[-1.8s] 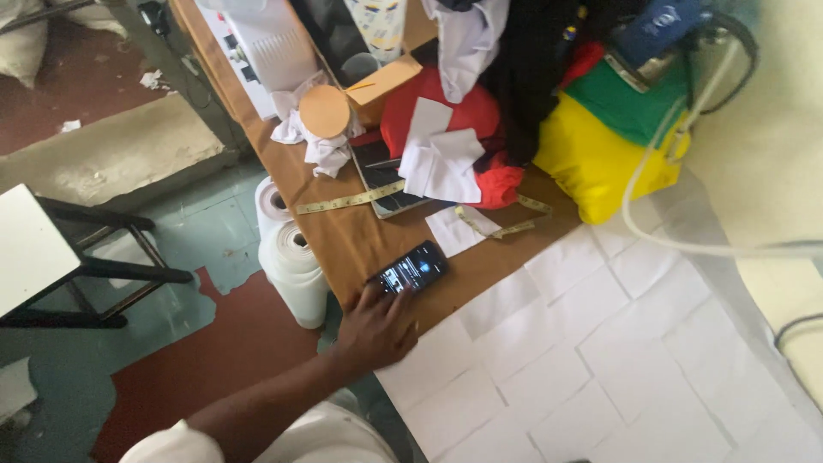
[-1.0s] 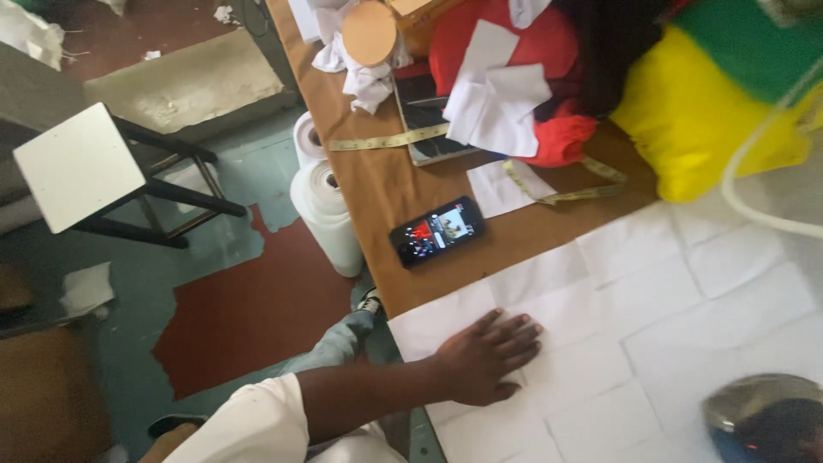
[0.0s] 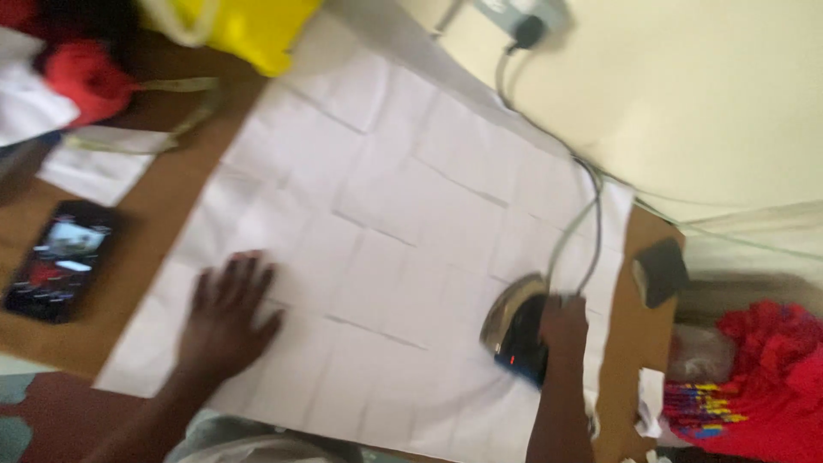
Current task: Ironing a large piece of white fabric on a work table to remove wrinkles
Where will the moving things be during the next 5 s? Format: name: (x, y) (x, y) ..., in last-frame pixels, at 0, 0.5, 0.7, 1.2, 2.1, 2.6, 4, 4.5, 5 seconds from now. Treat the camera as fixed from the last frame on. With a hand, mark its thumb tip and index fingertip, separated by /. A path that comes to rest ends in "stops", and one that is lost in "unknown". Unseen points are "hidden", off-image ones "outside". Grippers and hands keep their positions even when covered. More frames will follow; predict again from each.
black and blue steam iron: (521, 331) (570, 308) (555, 379) outside outside (598, 442) (631, 416) (599, 278) (608, 315)
left hand: (280, 314)/(270, 267) (290, 320)/(286, 278) (286, 327)/(283, 280) (485, 442)/(491, 406) outside outside (565, 438)/(569, 403) outside/(572, 430) outside/(567, 431)
right hand: (557, 298)/(564, 307) (583, 287)/(588, 276) (561, 351)/(569, 347) (591, 461)/(608, 458) outside (603, 419)/(614, 405) (648, 404)/(660, 367) (622, 252)/(629, 246) (625, 292)/(629, 272)

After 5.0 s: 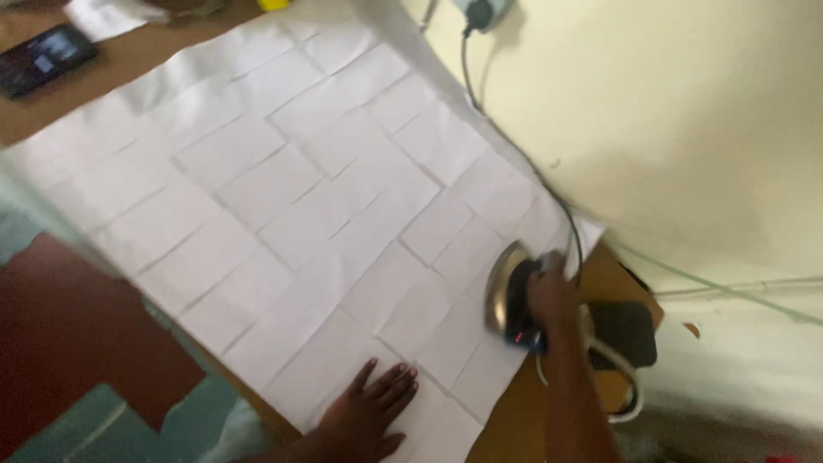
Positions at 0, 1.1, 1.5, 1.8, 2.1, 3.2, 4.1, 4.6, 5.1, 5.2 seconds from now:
black and blue steam iron: (518, 298) (558, 291) (486, 383) outside outside (469, 288) (447, 263) (397, 261) (482, 155) (479, 159)
large white fabric sheet: (315, 219) (315, 219) (315, 219) (315, 219) (318, 232) (342, 244) (341, 213) stops
left hand: (403, 438)/(417, 383) (402, 436)/(416, 386) outside/(392, 431) outside outside/(392, 461) outside (282, 293)/(274, 245) (309, 287)/(291, 238) stops
right hand: (539, 273)/(551, 257) (581, 281)/(596, 264) (512, 370)/(532, 341) outside/(500, 442) outside (484, 257)/(498, 251) (464, 236)/(476, 231) (409, 241)/(434, 221) (506, 126)/(516, 131) (502, 128)/(511, 134)

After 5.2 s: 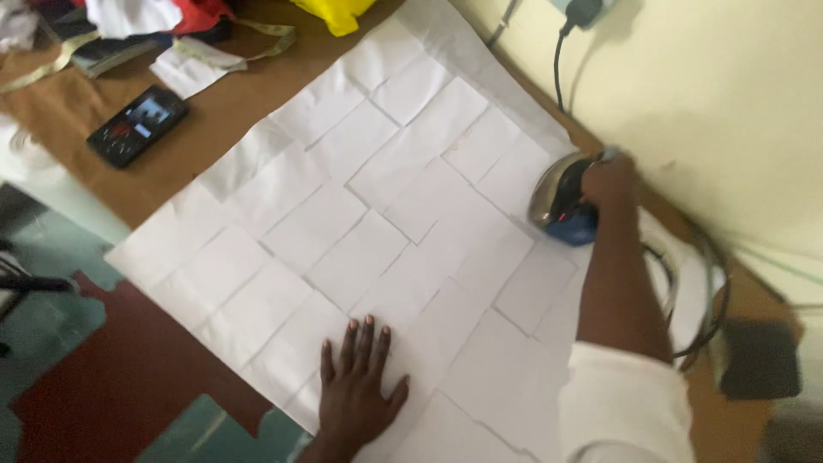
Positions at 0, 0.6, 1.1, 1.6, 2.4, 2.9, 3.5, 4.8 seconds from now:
black and blue steam iron: (568, 197) (479, 452) (487, 267) (445, 264) (483, 115) (426, 161) (326, 254) (328, 167)
left hand: (406, 379)/(385, 327) (402, 394)/(383, 348) (393, 392)/(376, 344) (352, 335)/(351, 318) (315, 211)/(299, 168) (312, 208)/(302, 168) (261, 210)/(261, 170) (261, 180)/(259, 146)
right hand: (598, 163)/(608, 166) (487, 427)/(502, 380) (491, 234)/(497, 218) (449, 230)/(464, 226) (499, 77)/(515, 68) (441, 134)/(464, 117) (330, 207)/(368, 216) (338, 137)/(360, 144)

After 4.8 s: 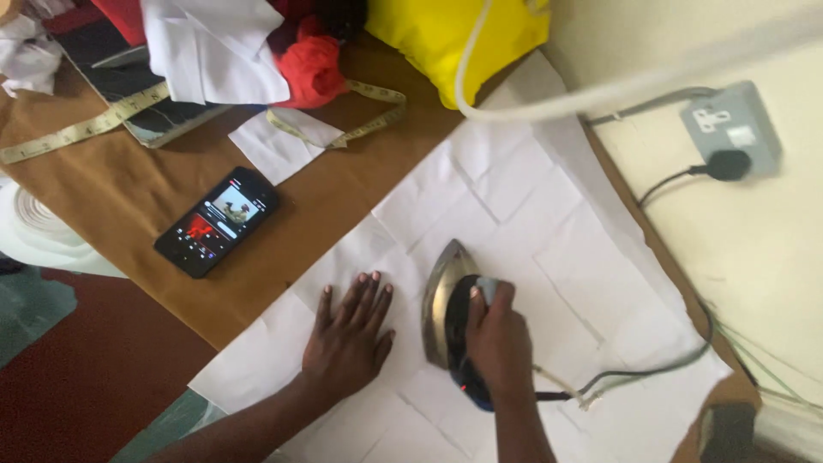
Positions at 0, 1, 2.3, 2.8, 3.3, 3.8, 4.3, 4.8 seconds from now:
black and blue steam iron: (460, 322) (448, 248) (505, 410) (511, 448) outside outside outside outside
left hand: (392, 334)/(387, 290) (392, 337)/(378, 289) (417, 376)/(397, 305) (413, 390)/(400, 316) (416, 375)/(405, 312) (411, 373)/(399, 310) (412, 373)/(401, 314) (406, 373)/(394, 312)
right hand: (475, 292)/(492, 295) (467, 207)/(485, 212) (539, 391)/(545, 401) (540, 427)/(549, 427) (621, 462)/outside outside outside outside

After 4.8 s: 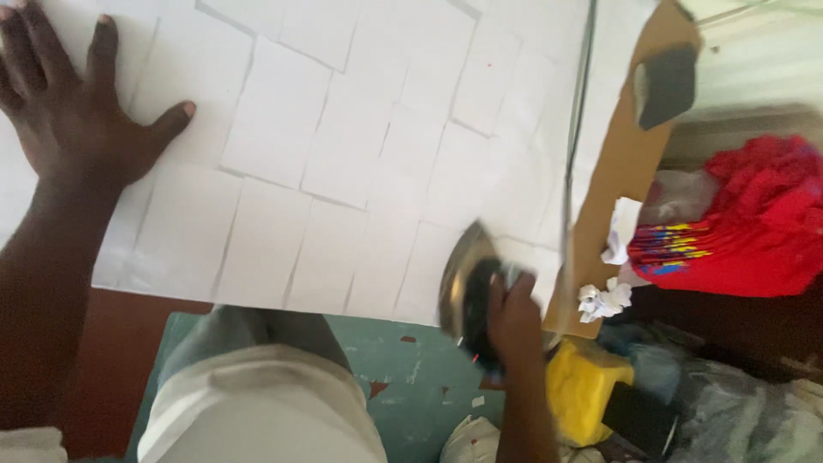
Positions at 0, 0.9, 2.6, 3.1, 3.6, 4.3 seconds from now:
black and blue steam iron: (476, 298) (579, 157) (556, 222) (575, 211) (556, 213) (523, 254)
left hand: (189, 113)/(105, 26) (207, 122)/(131, 35) (166, 114)/(138, 112) unknown
right hand: (497, 277)/(512, 286) (619, 113)/(609, 134) (593, 265)/(594, 246) (568, 247)/(589, 246) (576, 236)/(593, 228) (544, 210)/(543, 225)

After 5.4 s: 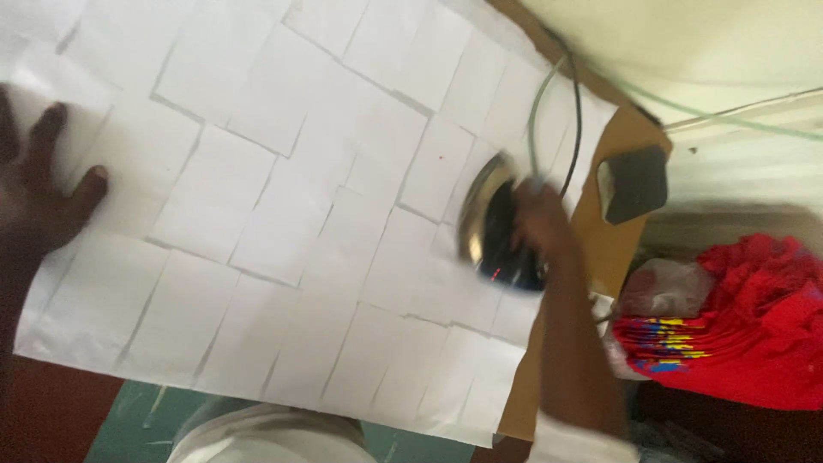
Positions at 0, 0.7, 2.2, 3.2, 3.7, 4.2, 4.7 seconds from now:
black and blue steam iron: (499, 225) (442, 190) (423, 113) (260, 345) (237, 92) (221, 301) (196, 389)
large white fabric sheet: (296, 193) (296, 193) (296, 193) (296, 193) (296, 193) (296, 193) (304, 166)
right hand: (520, 188)/(520, 206) (463, 138)/(466, 164) (441, 72)/(442, 76) (251, 340)/(281, 324) outside/(241, 3) (175, 255)/(241, 242) (157, 379)/(200, 337)

